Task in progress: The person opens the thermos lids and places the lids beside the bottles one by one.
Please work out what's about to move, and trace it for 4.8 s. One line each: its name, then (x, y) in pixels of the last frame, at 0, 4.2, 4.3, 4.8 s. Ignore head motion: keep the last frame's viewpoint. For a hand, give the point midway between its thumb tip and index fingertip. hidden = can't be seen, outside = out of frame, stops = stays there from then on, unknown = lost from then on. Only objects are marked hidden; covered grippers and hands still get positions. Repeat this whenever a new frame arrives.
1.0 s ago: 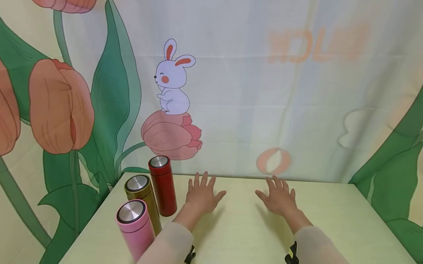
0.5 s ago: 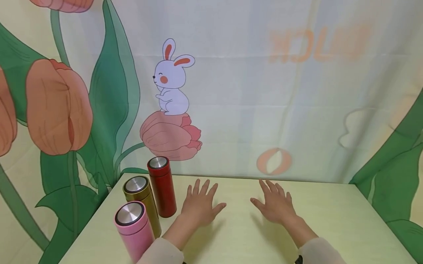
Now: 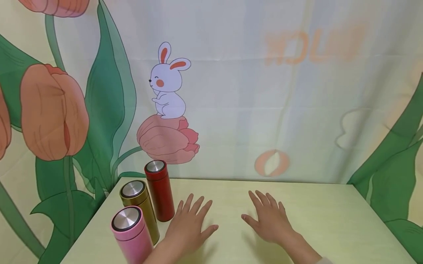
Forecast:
pink thermos body: (137, 248) (155, 240) (160, 238) (186, 225)
pink thermos lid with silver top: (128, 221) (147, 214) (152, 211) (182, 195)
left hand: (210, 205) (158, 228) (162, 226) (188, 213)
right hand: (238, 195) (163, 229) (166, 226) (188, 214)

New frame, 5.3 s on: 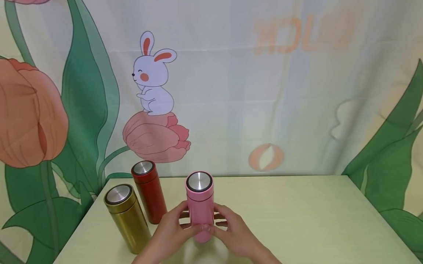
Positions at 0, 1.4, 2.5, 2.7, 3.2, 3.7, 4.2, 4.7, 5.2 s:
pink thermos body: (202, 215) (233, 206) (233, 210) stops
pink thermos lid with silver top: (200, 185) (233, 175) (233, 180) (233, 181) stops
left hand: (200, 203) (229, 197) (227, 199) (228, 199) (228, 200) (228, 199) (229, 198) (232, 199) (233, 200)
right hand: (201, 204) (229, 198) (228, 201) (228, 201) (228, 203) (231, 202) (237, 195) (235, 180) (227, 172)

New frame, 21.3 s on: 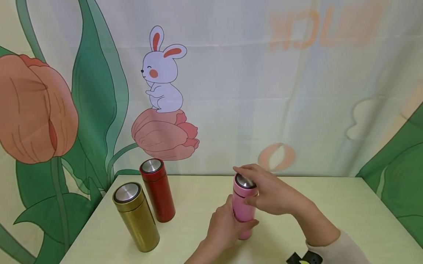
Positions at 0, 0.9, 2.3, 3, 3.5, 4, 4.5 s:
pink thermos lid with silver top: (245, 183) (245, 182) (246, 182) (246, 183) (246, 182) (247, 178) (251, 173)
right hand: (232, 177) (233, 176) (232, 177) (233, 177) (234, 176) (234, 173) (235, 167)

